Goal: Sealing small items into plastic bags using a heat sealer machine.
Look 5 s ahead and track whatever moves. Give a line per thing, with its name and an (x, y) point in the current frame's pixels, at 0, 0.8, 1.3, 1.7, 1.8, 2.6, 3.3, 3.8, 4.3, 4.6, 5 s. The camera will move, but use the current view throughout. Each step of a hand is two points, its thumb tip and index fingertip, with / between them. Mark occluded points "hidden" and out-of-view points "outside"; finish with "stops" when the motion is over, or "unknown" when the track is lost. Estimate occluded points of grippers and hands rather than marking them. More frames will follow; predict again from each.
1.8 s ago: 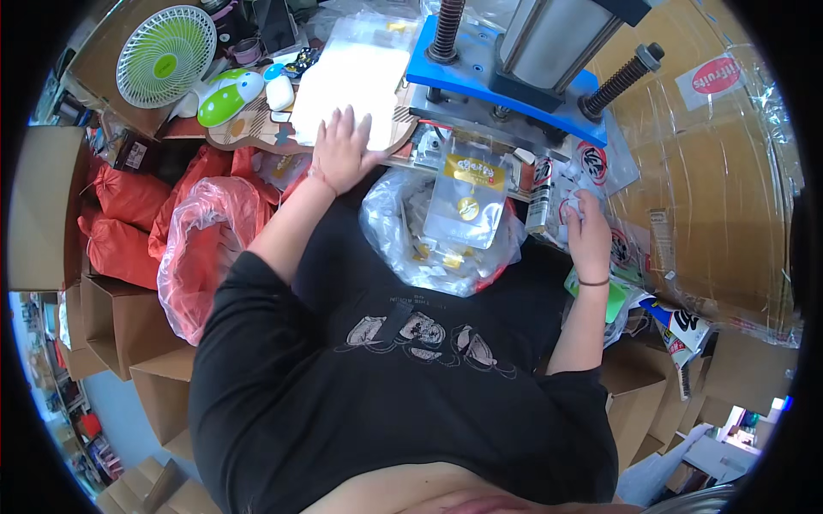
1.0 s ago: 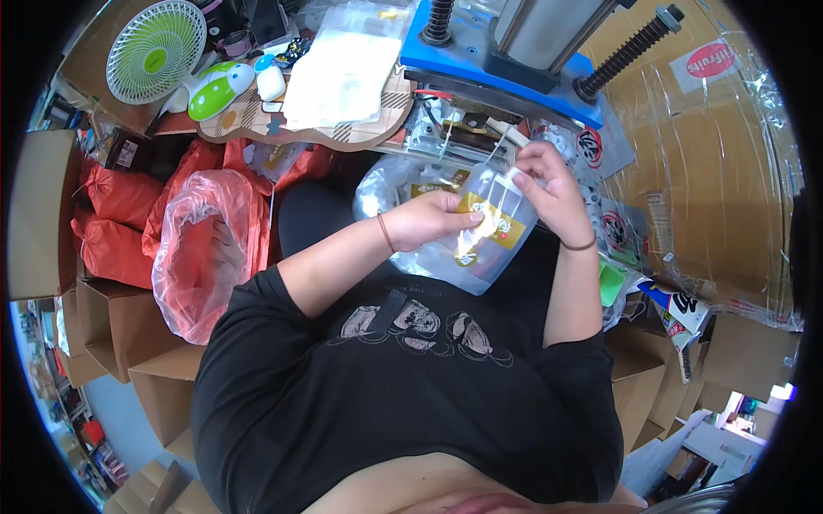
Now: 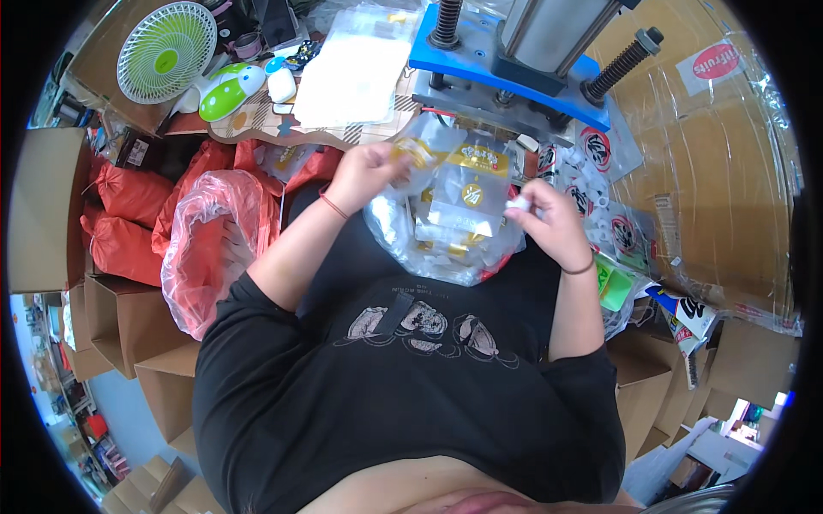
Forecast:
clear pouch with gold label: (422, 154) (497, 236) (472, 181) (473, 181) (473, 181) hidden hidden hidden hidden hidden hidden
clear pouch with gold label: hidden hidden hidden (391, 133) (415, 150) (494, 240) (455, 222) hidden hidden hidden hidden
white plastic spout: (517, 204) (530, 188) hidden hidden hidden hidden hidden hidden hidden hidden hidden
white plastic spout: hidden hidden hidden (544, 183) (519, 188) (518, 181) hidden hidden hidden hidden hidden
left hand: (409, 161)/(410, 165) (496, 231)/(503, 234) (460, 160)/(454, 152) (396, 155)/(390, 138) (404, 157)/(402, 149) (495, 235)/(500, 241) (396, 218)/(392, 217) (409, 248)/(412, 239) (403, 255)/(402, 251) (408, 270)/(408, 269) (406, 267)/(409, 264)
right hand: (515, 206)/(527, 200) (535, 177)/(529, 173) (560, 186)/(566, 171) (543, 185)/(548, 181) (522, 186)/(524, 183) (530, 174)/(522, 175) (528, 228)/(525, 228) (448, 181)/(452, 174) (443, 215)/(446, 207) (429, 208)/(432, 207) (426, 210)/(431, 204)

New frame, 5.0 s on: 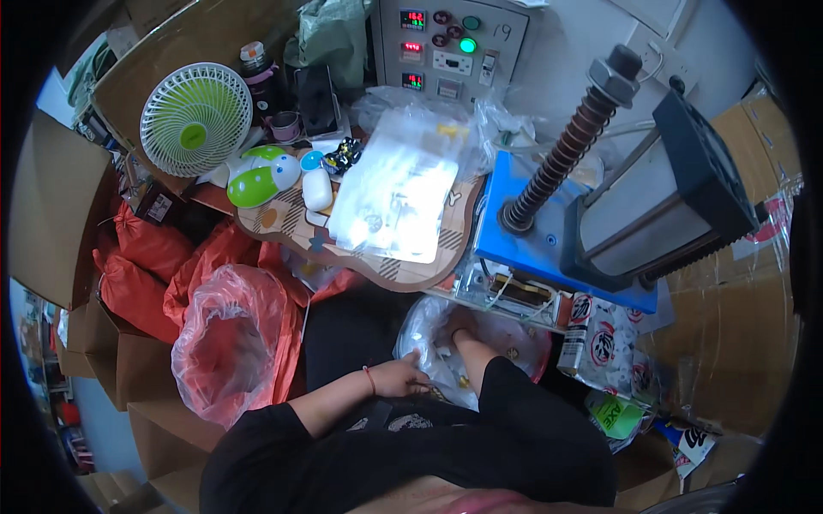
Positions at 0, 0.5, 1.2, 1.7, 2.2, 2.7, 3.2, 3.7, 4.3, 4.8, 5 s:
clear pouch with gold label: hidden hidden hidden hidden (479, 372) (512, 398) (510, 339) (507, 328) hidden hidden hidden
clear pouch with gold label: hidden hidden hidden hidden hidden hidden hidden (397, 221) (519, 385) (515, 357) (509, 345)
white plastic spout: hidden hidden hidden hidden (503, 353) (551, 364) (529, 285) hidden hidden hidden hidden
white plastic spout: hidden hidden hidden hidden hidden hidden hidden (591, 357) (552, 327) (532, 290) hidden
left hand: (425, 391)/(428, 388) (425, 393)/(427, 390) (426, 393)/(430, 389) (431, 388)/(434, 382) (466, 383)/(464, 385) (516, 395)/(519, 392) (513, 342)/(521, 330) (427, 272)/(418, 235) (500, 364)/(497, 367) (511, 350)/(520, 342) (511, 326)/(516, 315)
right hand: (447, 319)/(453, 313) (444, 321)/(453, 313) (449, 327)/(455, 325) (456, 315)/(462, 308) (499, 360)/(503, 356) (562, 355)/(558, 355) (596, 365)/(605, 358) (590, 366)/(594, 351) (560, 334)/(553, 324) (600, 335)/(605, 321) (591, 335)/(594, 321)

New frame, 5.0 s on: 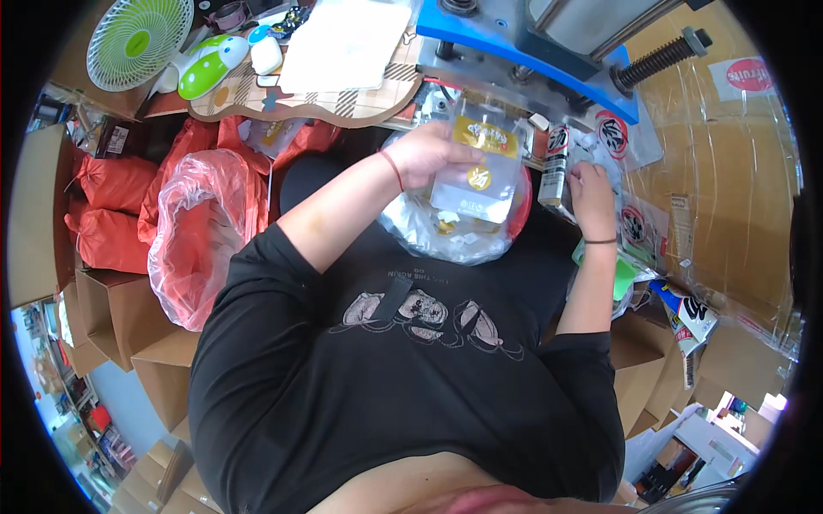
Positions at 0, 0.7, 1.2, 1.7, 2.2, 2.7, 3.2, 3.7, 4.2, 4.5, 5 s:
clear pouch with gold label: (480, 163) (485, 147) hidden hidden hidden hidden hidden hidden hidden hidden hidden
clear pouch with gold label: hidden (460, 161) (489, 208) (478, 163) (478, 163) hidden hidden hidden hidden hidden hidden
clear pouch with gold label: hidden hidden hidden (346, 35) (436, 144) (487, 219) (479, 157) (478, 160) hidden hidden hidden
clear pouch with gold label: hidden hidden hidden hidden hidden hidden hidden (384, 104) (489, 196) (509, 204) (508, 219)
white plastic spout: hidden hidden hidden (552, 177) (514, 148) (526, 166) hidden hidden hidden hidden hidden
white plastic spout: hidden hidden hidden hidden hidden hidden hidden (572, 171) (540, 148) (540, 150) (538, 163)
left hand: (481, 152)/(488, 145) (439, 167)/(436, 166) (488, 210)/(495, 208) (381, 62)/(349, 28) (438, 159)/(436, 164) (488, 215)/(490, 218) (481, 151)/(485, 146) (379, 131)/(376, 116) (483, 198)/(481, 205) (497, 216)/(499, 222) (503, 227)/(502, 235)
right hand: (573, 179)/(575, 165) (522, 160)/(520, 156) (571, 153)/(574, 145) (549, 180)/(551, 169) (512, 150)/(511, 149) (524, 151)/(520, 150) (570, 175)/(575, 158) (568, 175)/(570, 164) (544, 142)/(537, 136) (553, 150)/(549, 153) (559, 156)/(552, 160)

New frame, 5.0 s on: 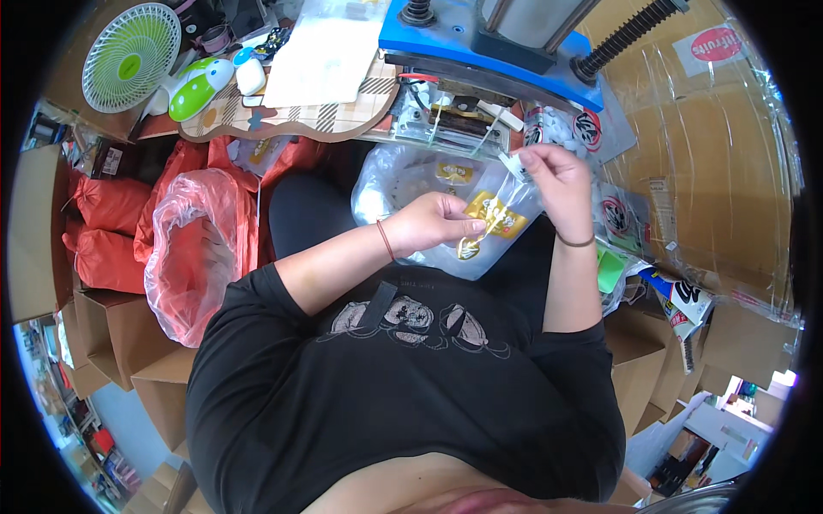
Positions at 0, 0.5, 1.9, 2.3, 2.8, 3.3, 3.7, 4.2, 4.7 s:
clear pouch with gold label: (487, 220) (488, 225) (457, 179) hidden hidden hidden hidden hidden hidden
clear pouch with gold label: hidden hidden (442, 160) (474, 224) (453, 168) (453, 168) hidden hidden hidden
clear pouch with gold label: hidden hidden hidden hidden (320, 57) (415, 148) (464, 222) (477, 233) (483, 233)
white plastic spout: hidden hidden hidden hidden hidden (537, 169) (508, 176) (517, 183) (521, 187)
left hand: (482, 227)/(483, 236) (482, 229)/(488, 236) (421, 172)/(420, 176) (471, 225)/(482, 221) (383, 87)/(358, 56) (396, 156)/(402, 160) (462, 202)/(468, 211) (477, 212)/(481, 222) (482, 227)/(489, 232)
right hand: (532, 152)/(526, 158) (535, 166)/(528, 169) (502, 159)/(499, 154) (524, 156)/(518, 148) (552, 168)/(554, 155) (546, 163)/(550, 155) (518, 170)/(509, 160) (524, 183)/(518, 172) (529, 188)/(519, 175)

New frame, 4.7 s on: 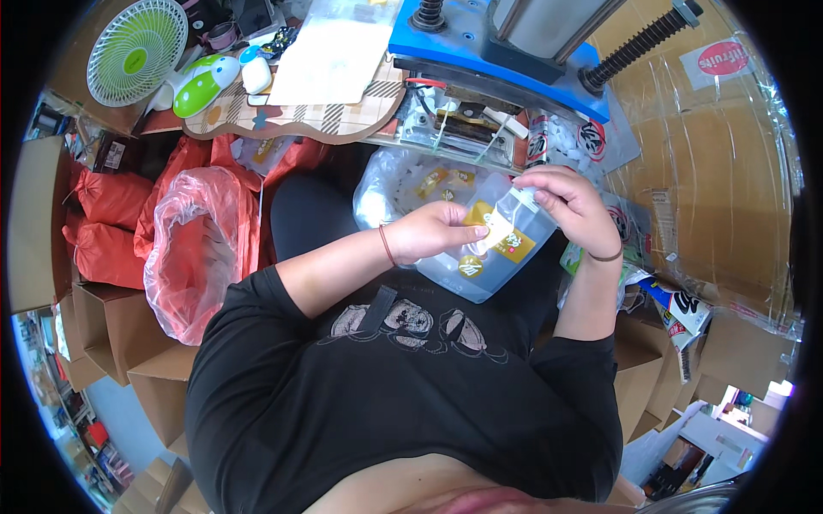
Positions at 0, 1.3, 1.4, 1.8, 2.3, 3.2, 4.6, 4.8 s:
clear pouch with gold label: (486, 240) (469, 188) hidden hidden hidden hidden hidden hidden
clear pouch with gold label: hidden (441, 171) (465, 184) (475, 204) (460, 172) hidden hidden hidden
clear pouch with gold label: hidden hidden hidden hidden (329, 56) (477, 205) (460, 174) hidden
clear pouch with gold label: hidden hidden hidden hidden hidden hidden (406, 142) (458, 181)
white plastic spout: hidden (493, 159) (492, 141) (495, 154) hidden hidden hidden hidden
white plastic spout: hidden hidden hidden hidden hidden hidden (492, 193) (486, 140)
left hand: (485, 234)/(492, 239) (420, 168)/(420, 174) (443, 191)/(442, 190) (473, 212)/(480, 208) (361, 82)/(340, 49) (460, 205)/(461, 208) (389, 147)/(393, 149) (433, 181)/(433, 188)
right hand: (533, 197)/(523, 183) (493, 159)/(494, 162) (499, 145)/(497, 150) (543, 172)/(547, 155) (563, 190)/(560, 173) (522, 165)/(521, 162) (506, 189)/(508, 184) (501, 149)/(499, 152)

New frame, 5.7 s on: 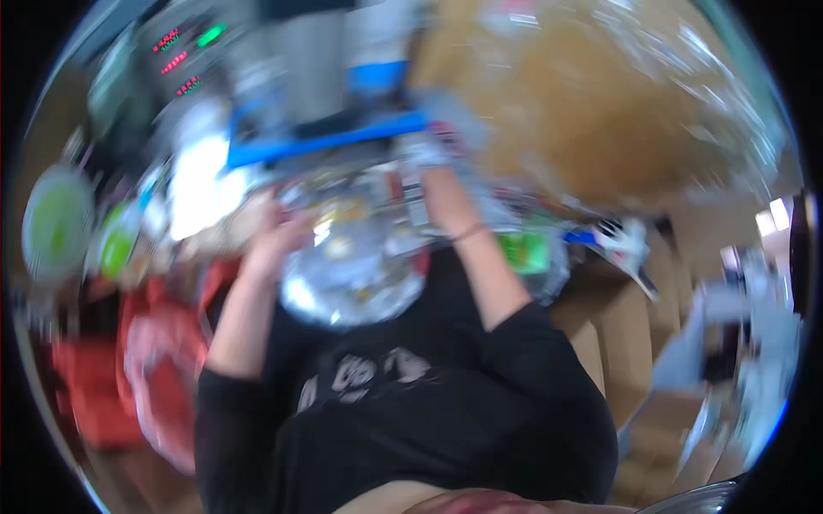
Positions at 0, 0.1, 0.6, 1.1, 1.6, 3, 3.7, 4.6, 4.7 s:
clear pouch with gold label: (337, 229) (359, 222) (359, 222) hidden hidden hidden hidden hidden hidden
clear pouch with gold label: hidden hidden (281, 265) (363, 291) (343, 240) hidden hidden hidden hidden
clear pouch with gold label: hidden hidden hidden hidden hidden (342, 276) (366, 292) (349, 227) (349, 227)
clear pouch with gold label: hidden hidden hidden hidden hidden hidden hidden (204, 185) (218, 203)
white plastic spout: hidden hidden (352, 250) (359, 246) (328, 184) hidden hidden hidden hidden
white plastic spout: hidden hidden hidden hidden hidden (359, 244) (377, 236) hidden hidden
left hand: (297, 216)/(295, 201) (236, 193)/(215, 172) (265, 263)/(267, 262) (348, 284)/(355, 279) (339, 245)/(344, 236) (328, 272)/(335, 277) (365, 302)/(373, 286) (225, 207)/(204, 185) (240, 238)/(229, 213)
right hand: (424, 185)/(419, 181) (418, 190)/(412, 185) (362, 237)/(368, 234) (357, 236)/(356, 232) (437, 188)/(439, 175) (353, 240)/(364, 227) (433, 181)/(435, 189) (443, 187)/(449, 178) (441, 184)/(447, 177)

